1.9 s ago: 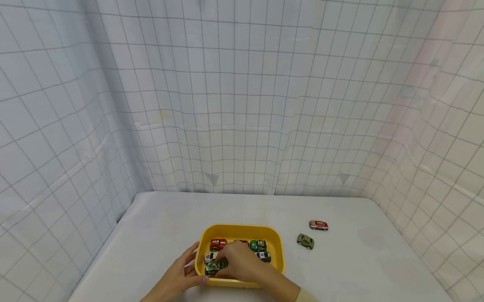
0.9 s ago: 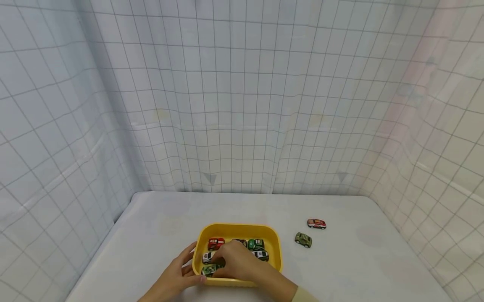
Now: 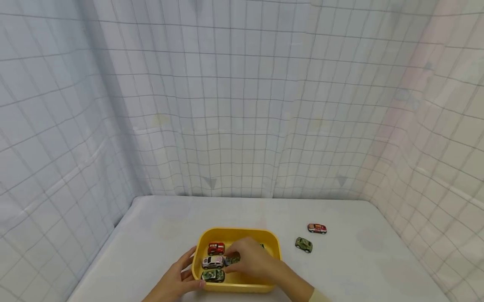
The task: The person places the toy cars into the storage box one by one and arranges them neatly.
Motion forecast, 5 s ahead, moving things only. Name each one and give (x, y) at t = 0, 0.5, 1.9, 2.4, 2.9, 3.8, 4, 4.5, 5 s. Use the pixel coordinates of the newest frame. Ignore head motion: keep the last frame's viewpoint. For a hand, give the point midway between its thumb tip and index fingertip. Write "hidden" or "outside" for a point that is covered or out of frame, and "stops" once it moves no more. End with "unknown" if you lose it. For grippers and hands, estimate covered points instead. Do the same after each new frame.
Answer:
olive green toy car: (304, 245) (304, 245) (304, 245) (304, 245) (304, 245) (304, 245) (304, 245) (304, 241) (297, 239)
right hand: (216, 264) (233, 257) (262, 244) (278, 242) (293, 242) (297, 247) (298, 247) (297, 243) (289, 240)

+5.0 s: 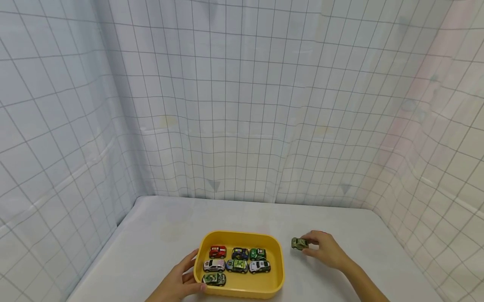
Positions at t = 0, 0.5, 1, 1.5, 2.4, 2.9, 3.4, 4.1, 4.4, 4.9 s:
olive green toy car: (299, 244) (285, 241) (264, 245) (253, 250) (240, 269) (234, 277) stops
right hand: (292, 245) (278, 243) (256, 246) (245, 251) (233, 271) (227, 280) (228, 281) (227, 277) (231, 270) (244, 258)

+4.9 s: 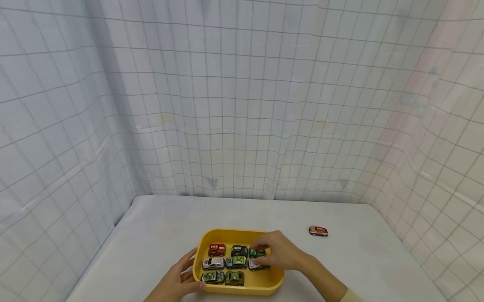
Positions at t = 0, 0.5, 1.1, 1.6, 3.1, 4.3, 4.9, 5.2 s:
red and white toy car: (318, 231) (318, 231) (318, 231) (318, 231) (320, 230) (299, 228) (291, 233) (288, 235)
right hand: (244, 256) (264, 243) (283, 235) (302, 228) (310, 231) (290, 230) (281, 235) (277, 237)

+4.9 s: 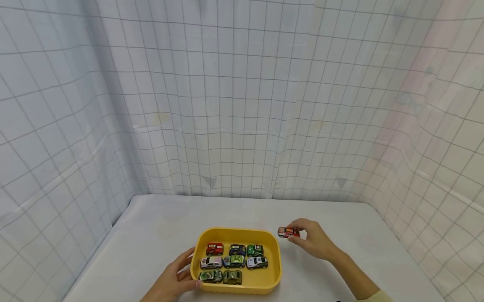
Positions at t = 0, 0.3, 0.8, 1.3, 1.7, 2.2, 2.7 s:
red and white toy car: (288, 232) (285, 234) (278, 240) (266, 253) (259, 262) (257, 274) (255, 277)
right hand: (278, 234) (275, 236) (268, 242) (256, 254) (249, 263) (247, 274) (246, 278)

